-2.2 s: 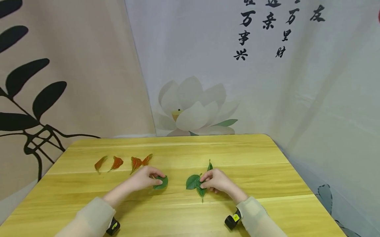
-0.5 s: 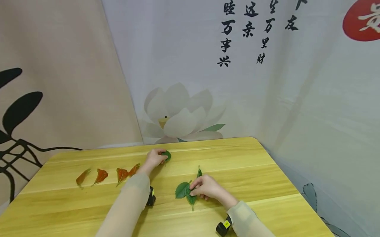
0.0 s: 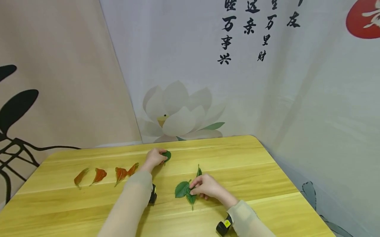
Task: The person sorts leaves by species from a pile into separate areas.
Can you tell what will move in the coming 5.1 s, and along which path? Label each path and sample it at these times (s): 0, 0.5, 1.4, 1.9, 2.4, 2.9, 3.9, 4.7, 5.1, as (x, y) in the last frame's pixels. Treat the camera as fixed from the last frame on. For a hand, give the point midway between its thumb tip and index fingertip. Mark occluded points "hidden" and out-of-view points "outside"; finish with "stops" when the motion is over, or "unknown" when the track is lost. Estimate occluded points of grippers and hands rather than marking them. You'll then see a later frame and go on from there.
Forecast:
green leaf: (191, 195) (191, 194) (181, 153) (176, 154) stops
left hand: (163, 154) (163, 154) (163, 155) (163, 155) (163, 155) (163, 155) (178, 169) (181, 188) (178, 190)
right hand: (186, 191) (186, 190) (177, 150) (173, 151) (172, 153) (172, 153) (192, 162) (193, 174) (192, 173)

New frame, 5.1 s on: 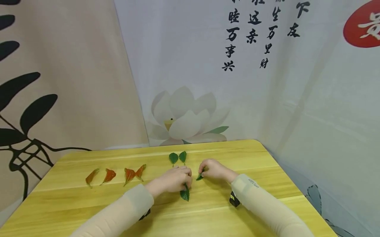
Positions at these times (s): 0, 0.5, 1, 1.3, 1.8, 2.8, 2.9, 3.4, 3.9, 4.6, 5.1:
broad green leaf: (185, 193) (188, 188) (188, 178) (188, 176) (190, 174) (196, 154) (196, 154) (196, 155) (197, 158) stops
curled green leaf: (201, 176) (201, 171) (207, 175) stops
left hand: (184, 190) (181, 185) (183, 177) (186, 174) (190, 171) (194, 151) (195, 151) (194, 152) (195, 156) stops
right hand: (197, 173) (197, 169) (203, 174) (203, 175) stops

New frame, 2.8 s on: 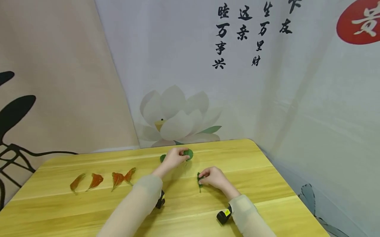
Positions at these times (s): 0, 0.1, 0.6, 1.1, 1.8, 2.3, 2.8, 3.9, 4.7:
curled green leaf: (200, 180) (200, 180) (199, 180) (199, 180) (198, 179) (198, 179) (198, 176) (200, 157) (199, 157)
right hand: (195, 180) (195, 180) (195, 180) (194, 179) (194, 179) (194, 180) (193, 175) (196, 156) (194, 156)

